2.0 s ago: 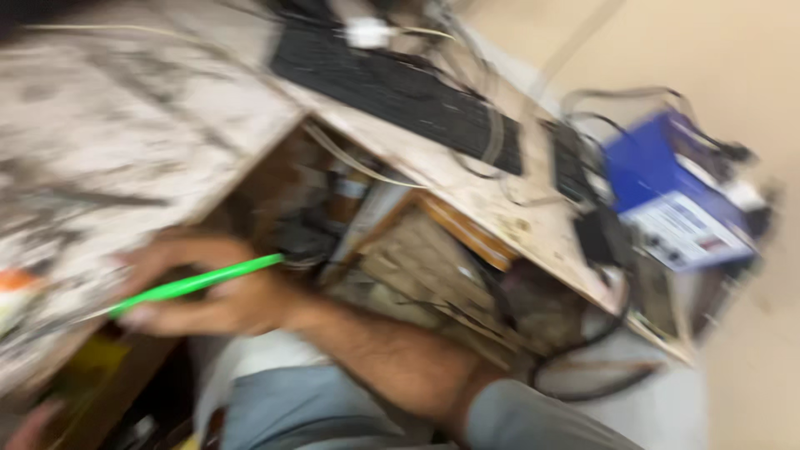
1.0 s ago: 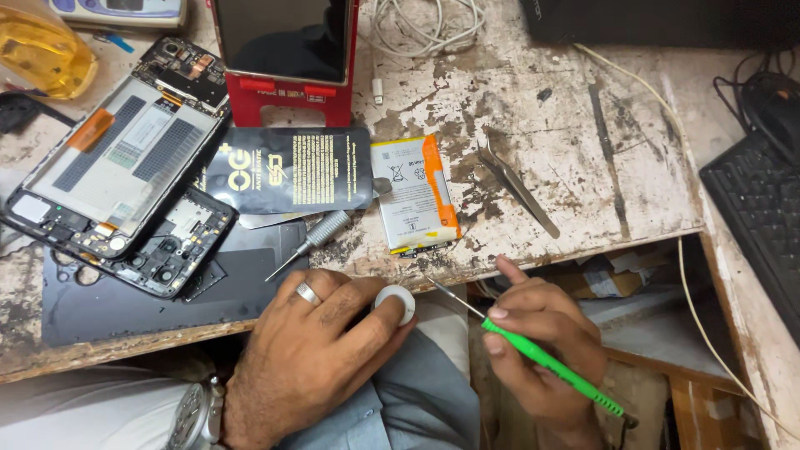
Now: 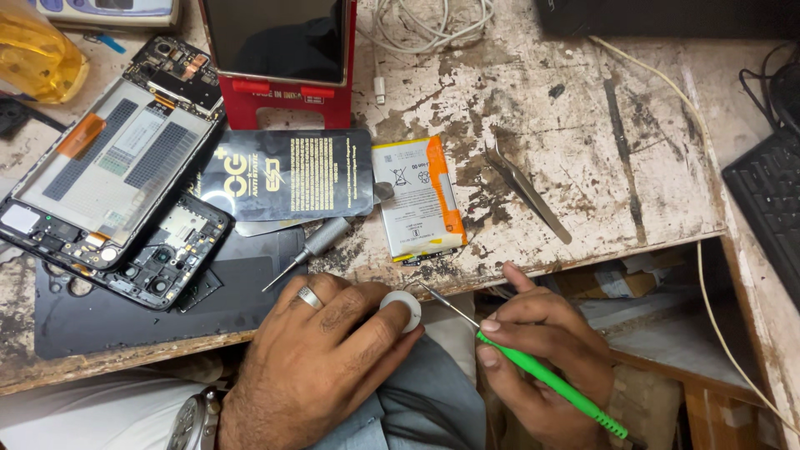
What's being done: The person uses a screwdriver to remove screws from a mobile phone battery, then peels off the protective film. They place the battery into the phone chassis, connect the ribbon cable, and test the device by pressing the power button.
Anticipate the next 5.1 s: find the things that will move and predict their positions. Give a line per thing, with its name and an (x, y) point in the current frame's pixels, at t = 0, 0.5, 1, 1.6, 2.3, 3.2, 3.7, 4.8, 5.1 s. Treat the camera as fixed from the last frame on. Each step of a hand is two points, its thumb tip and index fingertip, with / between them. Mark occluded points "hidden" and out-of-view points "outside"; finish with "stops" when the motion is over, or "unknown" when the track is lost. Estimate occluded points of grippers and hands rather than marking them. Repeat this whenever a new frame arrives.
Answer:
green-handled tool with metal tip: (519, 357) (521, 358) (522, 359) (524, 361) (525, 359) (534, 352) (534, 352) (558, 352) (550, 348)
small white solder wire spool: (400, 312) (402, 312) (403, 312) (402, 311) (403, 311) (401, 312) (401, 312) (415, 306) (420, 290)
left hand: (410, 340)/(404, 304) (411, 338)/(408, 305) (412, 338)/(408, 304) (413, 336)/(407, 302) (411, 335)/(408, 302) (412, 336)/(406, 304) (412, 338)/(405, 305) (420, 331)/(412, 298) (417, 322)/(421, 284)
right hand: (482, 345)/(490, 331) (483, 344)/(492, 327) (484, 345)/(492, 329) (481, 343)/(490, 328) (483, 341)/(493, 328) (498, 339)/(505, 320) (498, 338)/(507, 318) (524, 334)/(535, 319) (516, 329)/(531, 314)

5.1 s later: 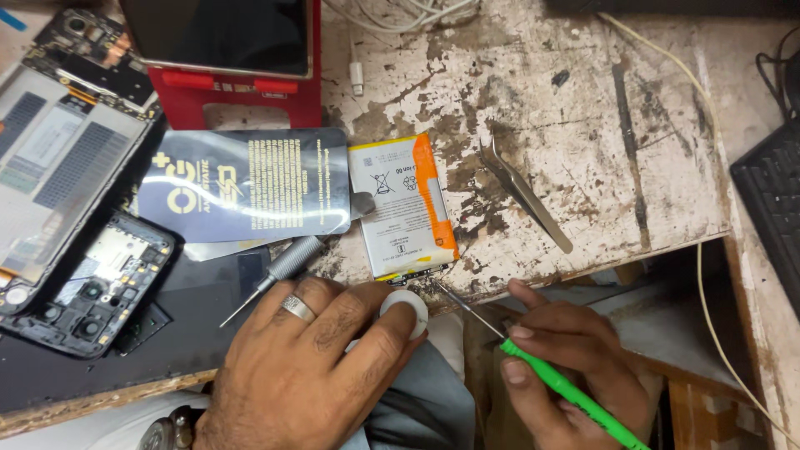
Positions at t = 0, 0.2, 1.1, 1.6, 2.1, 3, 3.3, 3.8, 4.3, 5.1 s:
green-handled tool with metal tip: (544, 373) (541, 366) (537, 363) (536, 363) (539, 361) (542, 358) stops
left hand: (400, 349)/(404, 308) (386, 358)/(402, 307) (387, 355)/(399, 309) (386, 361)/(394, 310) (388, 355)/(395, 309) stops
right hand: (507, 349)/(524, 336) (505, 348)/(523, 333) (502, 343)/(519, 331) (503, 343)/(521, 332) (505, 343)/(522, 331) (509, 340)/(522, 321) stops

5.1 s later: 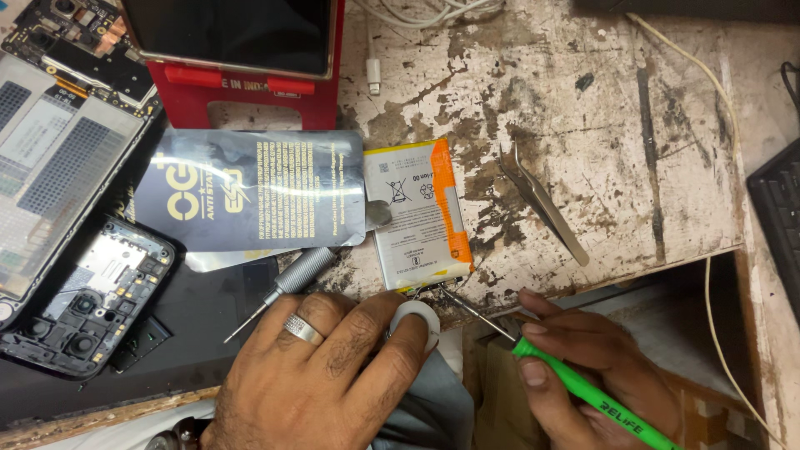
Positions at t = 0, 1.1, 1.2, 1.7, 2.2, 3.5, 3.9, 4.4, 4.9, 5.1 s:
green-handled tool with metal tip: (559, 370) (564, 369) (564, 368) (572, 367) (576, 365) (575, 371) (567, 380) (553, 382) (601, 374) (595, 358)
small white solder wire spool: (415, 325) (416, 325) (415, 325) (415, 325) (414, 325) (413, 333) (428, 330) (428, 329) (435, 350) (458, 385)
left hand: (397, 369)/(408, 318) (395, 367)/(409, 316) (394, 365)/(410, 316) (395, 368)/(410, 315) (395, 369)/(408, 315) (403, 366)/(414, 326) (406, 372)/(424, 318) (406, 375)/(425, 314) (417, 381)/(430, 335) (441, 412)/(453, 375)
right hand: (525, 353)/(538, 334) (528, 352)/(539, 331) (528, 351)/(539, 331) (537, 352)/(545, 331) (539, 354)/(546, 334) (533, 353)/(546, 334) (528, 355)/(541, 341) (514, 353)/(531, 340) (568, 363)/(580, 342) (528, 350)/(563, 336)

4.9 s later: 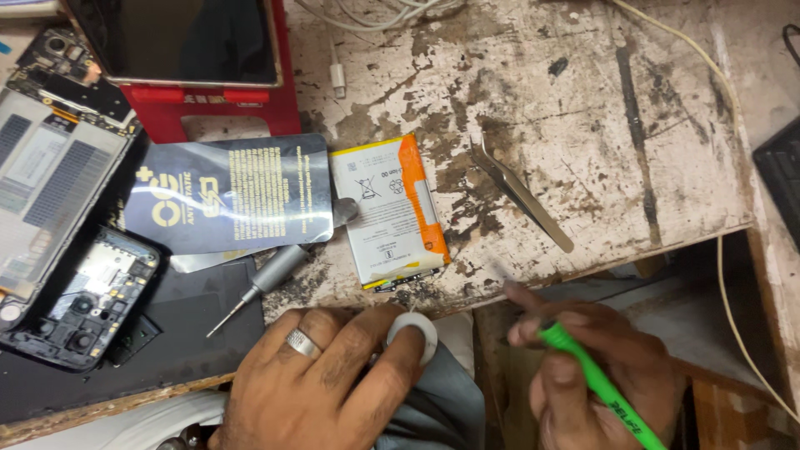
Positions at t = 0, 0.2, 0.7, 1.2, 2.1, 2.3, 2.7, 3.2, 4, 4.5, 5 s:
green-handled tool with metal tip: (579, 357) (573, 341) (553, 345) (551, 350) (526, 347) (582, 319) (564, 352) (528, 383) (515, 379) stops
small white solder wire spool: (411, 339) (432, 371) (438, 391) (438, 388) (389, 374) (377, 344) (402, 318) stops
left hand: (395, 369)/(406, 324) (416, 399)/(426, 362) (420, 423)/(432, 386) (424, 415)/(434, 382) (420, 378)/(386, 351) (395, 348)/(366, 318) (403, 328)/(391, 299) stops
right hand: (546, 348)/(556, 326) (508, 337)/(538, 321) (488, 336)/(529, 323) (474, 341)/(516, 336) (458, 347)/(505, 337) (505, 315)/(561, 308) (570, 377)/(572, 319) (492, 361)/(516, 344) (477, 353)/(496, 340) stops

